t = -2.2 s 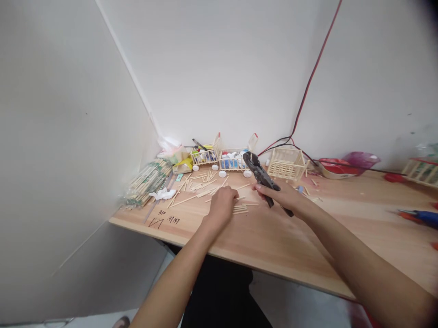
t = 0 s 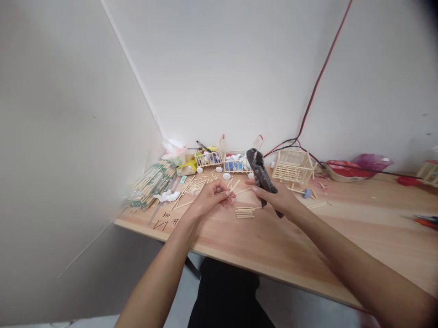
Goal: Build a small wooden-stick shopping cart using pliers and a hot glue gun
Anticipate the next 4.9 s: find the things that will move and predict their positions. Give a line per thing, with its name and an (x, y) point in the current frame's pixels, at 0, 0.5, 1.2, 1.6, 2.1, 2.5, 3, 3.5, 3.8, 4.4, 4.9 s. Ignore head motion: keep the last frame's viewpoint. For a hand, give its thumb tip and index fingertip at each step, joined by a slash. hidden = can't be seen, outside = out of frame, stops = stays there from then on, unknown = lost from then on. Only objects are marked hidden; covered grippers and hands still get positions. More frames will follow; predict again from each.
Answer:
black cutting pliers: (261, 177) (274, 169) (285, 171) (278, 174) (274, 176) (270, 178) (266, 180) (264, 182) (268, 179) (265, 180) (270, 179)
pair of short wooden sticks: hidden hidden hidden hidden hidden (224, 186) (253, 200) (252, 201) (222, 187) hidden hidden
left hand: (235, 192)/(229, 194) (200, 185)/(203, 185) (205, 188)/(208, 189) (211, 192)/(214, 192) (211, 183)/(212, 184) (226, 190)/(224, 189) (260, 199)/(251, 200) (260, 201)/(253, 203) (223, 189)/(226, 189) (240, 201)/(243, 202) (235, 203)/(241, 205)
right hand: (251, 188)/(248, 184) (257, 180)/(262, 185) (268, 181)/(272, 186) (265, 184)/(268, 190) (261, 186)/(265, 191) (258, 190)/(262, 193) (257, 195)/(255, 193) (255, 196)/(253, 194) (258, 193)/(259, 193) (259, 194)/(257, 192) (263, 190)/(260, 190)

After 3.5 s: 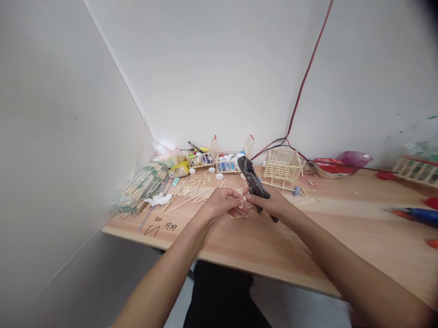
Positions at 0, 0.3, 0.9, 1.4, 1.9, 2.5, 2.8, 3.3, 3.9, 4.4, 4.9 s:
black cutting pliers: (255, 182) (258, 180) (255, 180) (260, 179) (247, 188) (252, 184) (253, 183) (255, 182) (255, 183) (250, 185) (249, 189)
pair of short wooden sticks: (243, 201) (214, 189) hidden hidden hidden hidden hidden (223, 197) (215, 205) (231, 212) (243, 211)
left hand: (251, 202)/(244, 203) (215, 190)/(218, 190) (232, 202)/(235, 203) (227, 204)/(234, 205) (227, 205)/(235, 205) (234, 205)/(237, 207) (232, 206)/(236, 208) (228, 201)/(226, 197) (219, 209)/(217, 210) (237, 215)/(232, 214) (251, 216)/(246, 213)
right hand: (246, 196)/(245, 195) (248, 194)/(250, 193) (250, 194)/(248, 193) (254, 190)/(251, 190) (253, 200)/(247, 200) (256, 197)/(251, 198) (254, 196)/(251, 197) (254, 193)/(252, 193) (255, 194)/(252, 194) (246, 199)/(246, 201) (247, 206)/(244, 205)

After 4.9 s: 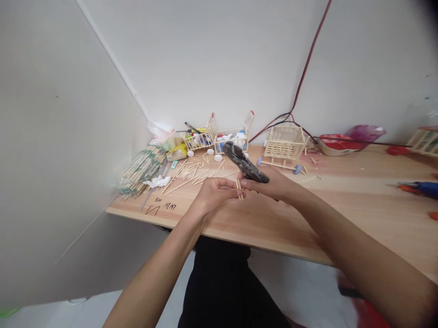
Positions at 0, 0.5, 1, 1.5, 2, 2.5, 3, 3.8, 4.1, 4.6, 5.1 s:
black cutting pliers: (246, 167) (248, 165) (251, 165) (253, 160) (249, 162) (249, 167) (237, 185) (243, 190) (243, 192) (245, 194) (243, 200)
pair of short wooden sticks: (240, 189) (244, 191) (243, 189) (243, 186) (240, 184) (221, 182) (214, 190) (219, 193) (221, 194) (221, 194) (218, 203)
left hand: (246, 193)/(242, 191) (247, 194)/(248, 192) (247, 197)/(239, 192) (244, 194)/(239, 188) (243, 187)/(241, 188) (224, 188)/(226, 191) (213, 197)/(216, 201) (216, 200)/(219, 206) (218, 201)/(221, 207) (220, 201)/(223, 206) (219, 207)/(221, 208)
right hand: (243, 183)/(241, 183) (243, 182)/(248, 186) (242, 181)/(247, 185) (241, 178)/(244, 178) (240, 178)/(244, 179) (246, 176)/(249, 185) (242, 200)/(246, 206) (249, 205)/(253, 211) (249, 208)/(252, 213) (248, 209)/(262, 216) (245, 214)/(261, 211)

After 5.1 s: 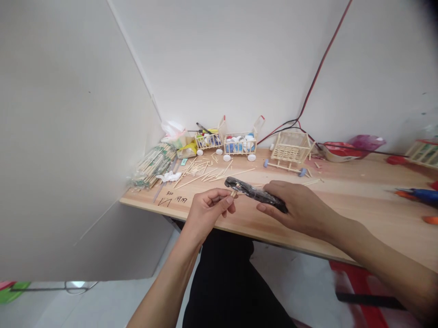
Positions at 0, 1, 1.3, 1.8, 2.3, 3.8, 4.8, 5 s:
black cutting pliers: (255, 194) (250, 193) (256, 194) (254, 193) (254, 192) (254, 197) (221, 200) (219, 199)
pair of short wooden sticks: (234, 194) (232, 192) (234, 191) (236, 191) (235, 191) (235, 194) (204, 200) (202, 199)
left hand: (235, 197)/(236, 199) (236, 195)/(237, 200) (237, 196)/(239, 200) (237, 196)/(241, 200) (236, 195)/(241, 198) (234, 198)/(241, 202) (205, 202)/(209, 208) (203, 202)/(206, 207)
right hand: (257, 206)/(271, 205) (252, 205)/(263, 210) (259, 199)/(262, 216) (259, 203)/(265, 216) (259, 203)/(265, 215) (255, 206)/(265, 216) (222, 208)/(237, 212) (220, 207)/(235, 209)

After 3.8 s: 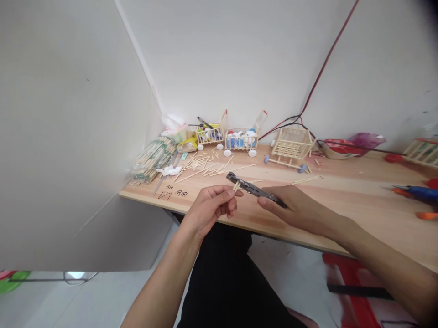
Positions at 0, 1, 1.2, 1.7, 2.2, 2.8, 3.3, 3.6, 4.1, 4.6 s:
black cutting pliers: (255, 190) (221, 194) (219, 192) (222, 190) (228, 191) (234, 189) (235, 190) (235, 191) (237, 191) (233, 192)
pair of short wooden sticks: (237, 187) (205, 193) (203, 193) (205, 189) (213, 189) (218, 190) (220, 190) (219, 191) (220, 191) (218, 194)
left hand: (236, 190)/(243, 195) (206, 195)/(210, 201) (204, 194)/(207, 200) (208, 189)/(208, 198) (212, 190)/(217, 194) (216, 190)/(221, 195) (217, 189)/(220, 195) (218, 189)/(220, 196) (220, 190)/(223, 196) (218, 191)/(220, 197)
right hand: (256, 200)/(265, 209) (222, 202)/(237, 206) (221, 201)/(235, 203) (223, 198)/(237, 198) (231, 196)/(236, 208) (234, 198)/(245, 205) (238, 199)/(247, 208) (238, 199)/(245, 208) (238, 201)/(251, 209) (234, 200)/(251, 208)

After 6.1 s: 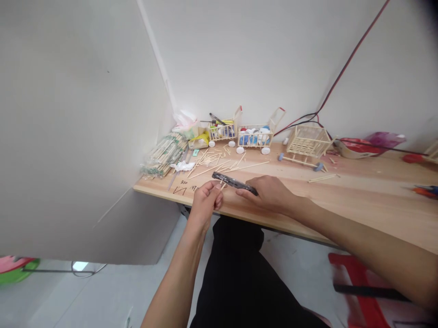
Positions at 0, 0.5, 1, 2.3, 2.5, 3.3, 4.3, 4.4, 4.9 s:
black cutting pliers: (235, 184) (241, 183) (241, 186) (236, 186) (243, 180) (259, 168) (273, 160) (272, 160) (328, 140)
pair of short wooden sticks: (222, 185) (225, 182) (224, 184) (222, 186) (220, 182) (245, 187) (260, 182) (263, 181) hidden
left hand: (224, 183)/(223, 189) (226, 184)/(224, 186) (226, 186)/(226, 188) (223, 187)/(225, 192) (220, 184)/(222, 185) (241, 179)/(251, 185) (266, 188)/(265, 194) (269, 188)/(268, 194) (253, 173)/(254, 178)
right hand: (237, 190)/(251, 196) (244, 188)/(253, 204) (243, 194)/(259, 202) (239, 193)/(253, 201) (243, 183)/(251, 201) (250, 181)/(259, 187) (262, 169)/(260, 176) (262, 172)/(264, 180) (313, 144)/(309, 150)

